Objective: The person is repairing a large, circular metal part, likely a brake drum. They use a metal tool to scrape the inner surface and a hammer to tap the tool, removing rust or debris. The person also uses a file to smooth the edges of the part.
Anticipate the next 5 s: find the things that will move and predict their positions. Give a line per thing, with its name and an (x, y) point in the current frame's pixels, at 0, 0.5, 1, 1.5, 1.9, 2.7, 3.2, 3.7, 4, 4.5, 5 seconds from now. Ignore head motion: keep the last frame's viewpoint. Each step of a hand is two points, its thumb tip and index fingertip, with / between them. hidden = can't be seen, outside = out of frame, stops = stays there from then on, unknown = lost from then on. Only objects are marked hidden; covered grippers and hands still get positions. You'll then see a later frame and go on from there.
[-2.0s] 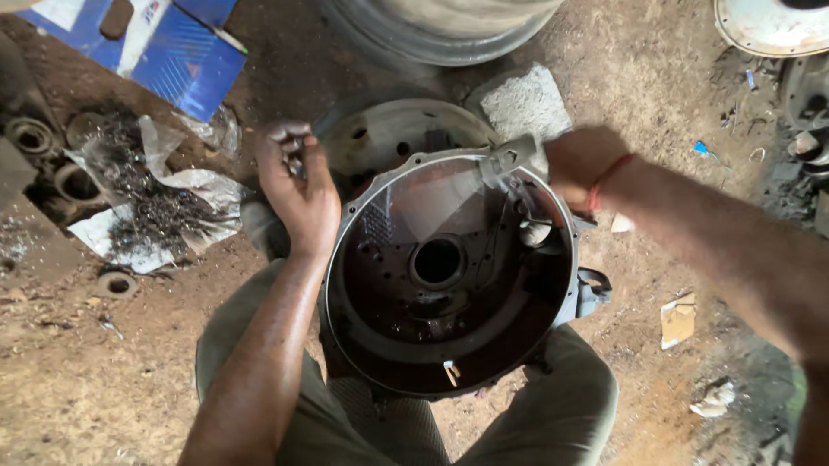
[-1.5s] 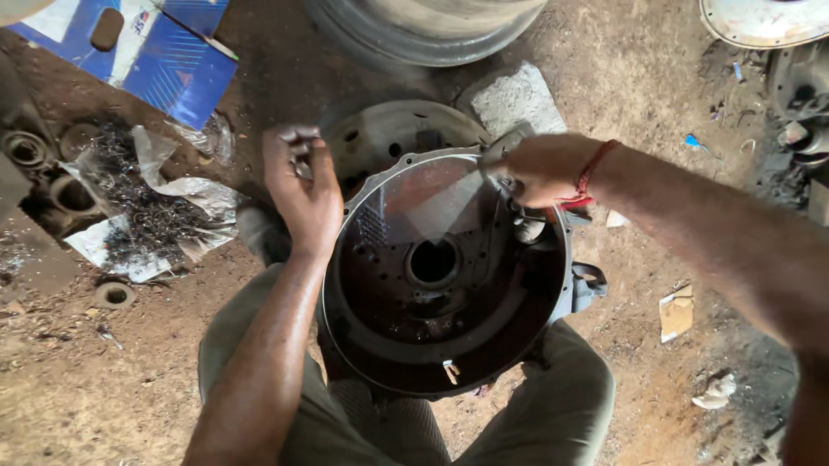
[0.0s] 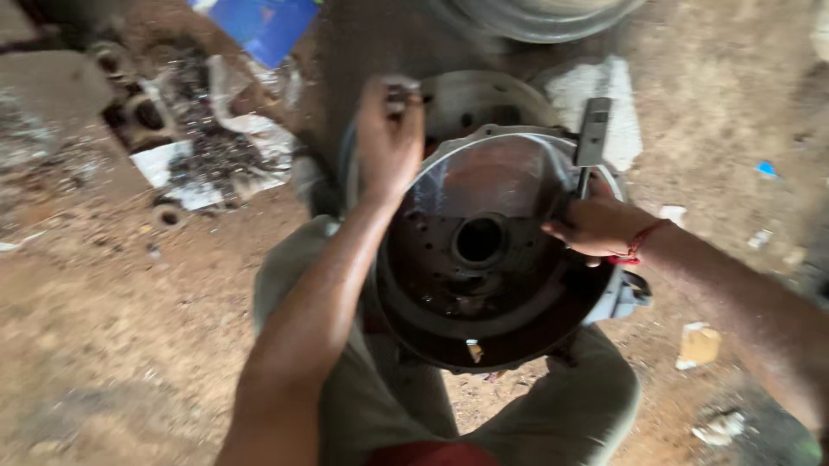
T-handle tap wrench with tap: (592, 133) (567, 156) (575, 143) (574, 152) (563, 159) (573, 153) (590, 155) (582, 152) (567, 161) (572, 146) (458, 135)
thin bent metal rod: hidden hidden (520, 237) (520, 237) (520, 237) (520, 237) (520, 237) (520, 237) (520, 237) (520, 237) (538, 236)
left hand: (414, 102)/(412, 94) (402, 114)/(400, 110) (405, 110)/(402, 104) (411, 116)/(408, 107) (413, 115)/(411, 106) (418, 117)/(419, 107) (442, 133)/(444, 128) (445, 139)/(447, 134) (444, 135)/(446, 131) (460, 169)/(460, 175) (435, 124)/(460, 126)
right hand: (572, 214)/(562, 213) (618, 188)/(596, 156) (610, 196)/(595, 228) (605, 143)/(557, 181) (564, 178)/(558, 148) (559, 181)/(568, 146) (592, 166)/(567, 163) (560, 168)/(579, 149) (575, 192)/(566, 146) (592, 139)/(591, 131) (506, 212)/(514, 186)

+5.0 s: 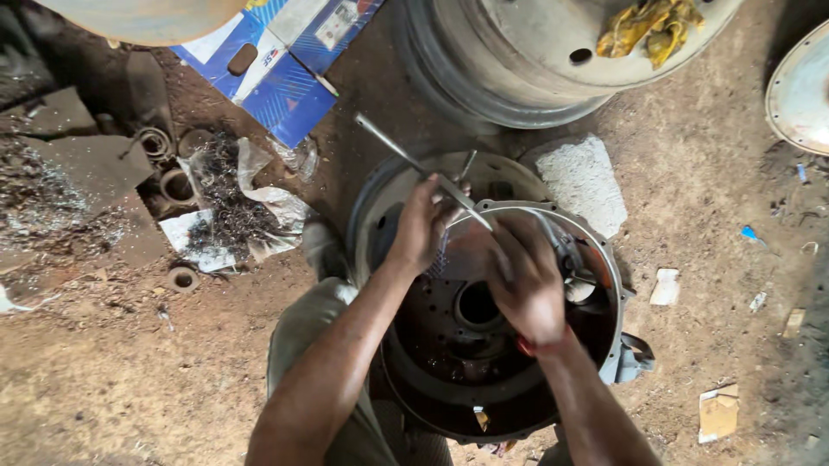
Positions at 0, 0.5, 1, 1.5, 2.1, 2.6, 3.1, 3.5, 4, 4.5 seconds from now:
T-handle tap wrench with tap: (449, 190) (463, 214) (458, 207) (632, 345) outside outside outside outside outside outside
thin bent metal rod: (527, 278) (538, 278) (537, 293) outside outside outside outside outside outside outside
left hand: (429, 181)/(451, 182) (424, 181)/(466, 196) (419, 170)/(462, 189) (657, 315)/(659, 322) outside outside outside outside outside outside
right hand: (496, 256)/(502, 233) (516, 299)/(533, 299) (532, 309)/(536, 300) outside outside outside outside outside outside outside

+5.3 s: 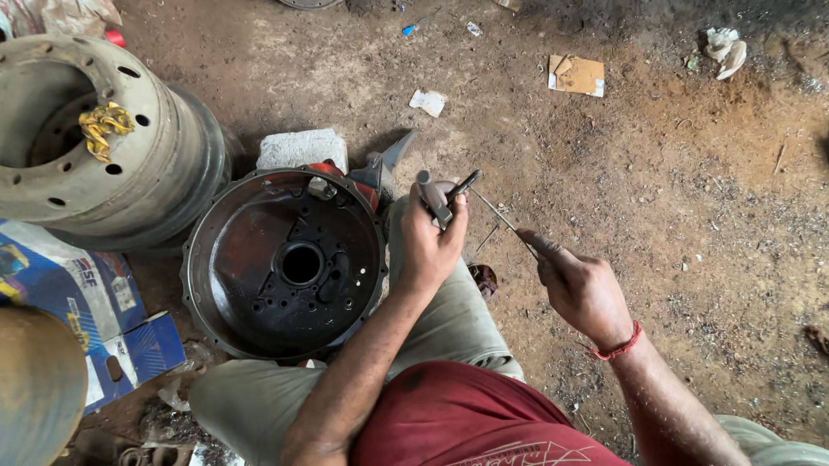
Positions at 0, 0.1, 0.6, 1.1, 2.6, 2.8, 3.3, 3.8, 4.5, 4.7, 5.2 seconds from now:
T-handle tap wrench with tap: (435, 205) (440, 204) (426, 186) (373, 191) (454, 218) (457, 220) (455, 217) (441, 218) (447, 219) (455, 221) (462, 220)
thin bent metal rod: (514, 229) (519, 226) (538, 201) (532, 198) hidden (596, 188) hidden hidden (546, 225) (534, 231) (537, 228)
left hand: (460, 198)/(451, 194) (461, 199)/(451, 195) (447, 186)/(435, 184) (405, 178)/(390, 181) (478, 217)/(475, 212) (483, 213)/(475, 213) (479, 217)/(475, 212) (464, 226)/(461, 227) (446, 178)/(457, 190) (455, 187)/(472, 199) (466, 190)/(484, 201)
right hand: (546, 265)/(530, 232) (553, 250)/(538, 221) (571, 238)/(554, 211) (563, 229)/(547, 204) (598, 231)/(579, 206) (610, 216)/(597, 190) (596, 234)/(580, 207) (594, 256)/(573, 229) (579, 265)/(561, 230) (570, 268)/(552, 231) (572, 263)/(554, 232)

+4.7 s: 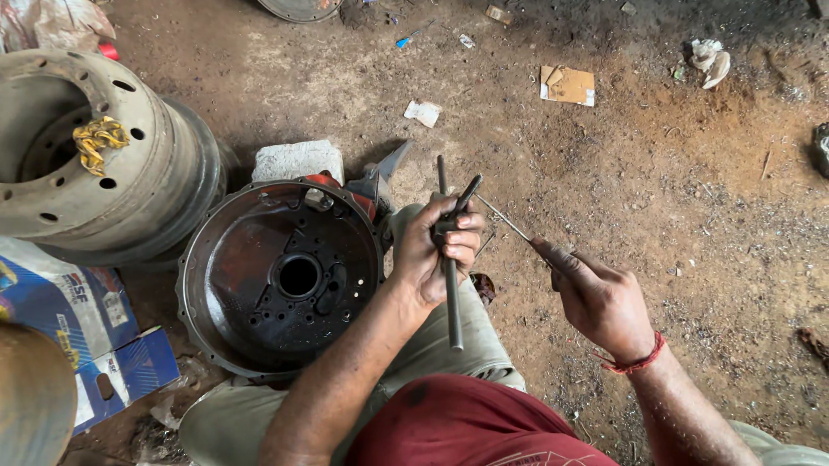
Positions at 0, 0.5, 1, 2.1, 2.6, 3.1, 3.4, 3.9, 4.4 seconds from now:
T-handle tap wrench with tap: (448, 230) (455, 230) (463, 237) (468, 239) (472, 252) (478, 260) (482, 237) (441, 236) (421, 232)
thin bent metal rod: (526, 239) (529, 236) (546, 235) (584, 221) (560, 205) (534, 207) (559, 178) (512, 171) (494, 238)
left hand: (447, 197)/(465, 208) (459, 200)/(477, 211) (469, 213)/(485, 227) (476, 214)/(492, 228) (477, 227)/(506, 245) (485, 222)/(493, 253) (450, 221)/(483, 217) (464, 235)/(464, 219) (415, 208)/(429, 216)
right hand: (563, 275)/(544, 239) (564, 270)/(546, 239) (580, 258)/(558, 232) (618, 206)/(600, 200) (550, 241)/(553, 236) (501, 247)/(513, 237) (502, 228)/(514, 224) (492, 224)/(502, 218) (524, 269)/(511, 242)

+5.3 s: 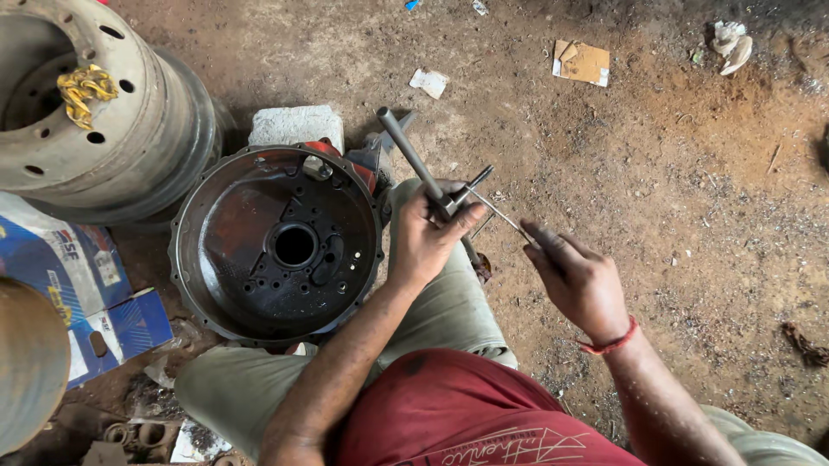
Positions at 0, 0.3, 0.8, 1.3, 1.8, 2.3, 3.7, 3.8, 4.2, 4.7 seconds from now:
T-handle tap wrench with tap: (440, 202) (446, 215) (468, 233) (435, 208) (448, 221) (443, 217) (395, 198) (340, 209) (227, 292) (246, 276)
thin bent metal rod: (517, 228) (565, 197) (521, 216) (521, 230) (531, 225) (527, 222) (489, 150) (452, 172) (371, 221) hidden
left hand: (477, 211)/(464, 196) (485, 226)/(471, 203) (493, 235)/(478, 201) (475, 212)/(448, 188) (484, 222)/(458, 193) (480, 218)/(456, 187) (423, 210)/(413, 205) (352, 208)/(361, 207) (222, 272)/(234, 276) (247, 260)/(254, 265)
right hand: (536, 248)/(535, 220) (564, 217)/(565, 191) (547, 233)/(546, 205) (534, 255)/(533, 225) (543, 245)/(544, 219) (545, 243)/(542, 215) (488, 177)/(487, 175) (456, 181)/(451, 173) (375, 236)/(381, 224) (360, 231)/(362, 217)

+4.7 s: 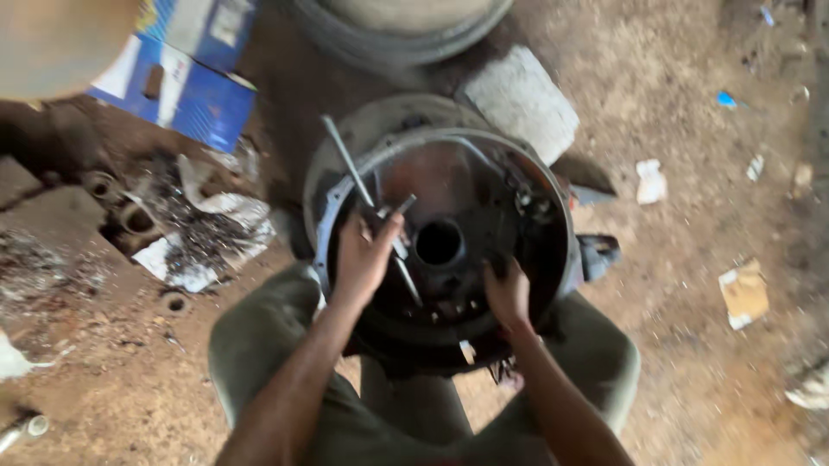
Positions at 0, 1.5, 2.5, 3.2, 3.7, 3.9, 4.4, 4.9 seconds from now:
T-handle tap wrench with tap: (381, 223) (481, 133) (481, 128) (482, 134) (493, 123) (482, 128) (493, 139) (499, 135)
left hand: (402, 215)/(395, 218) (372, 166)/(371, 140) (392, 164)/(390, 161) (406, 153)/(409, 157) (298, 85)/(300, 85) (347, 105)/(346, 108) (349, 106)/(350, 111) (391, 131)/(392, 130)
right hand: (482, 262)/(493, 249) (468, 145)/(480, 131) (465, 155)/(484, 138) (508, 127)/(470, 124) (476, 129)/(505, 143) (486, 126)/(498, 123) (515, 126)/(491, 115) (509, 127)/(504, 119)

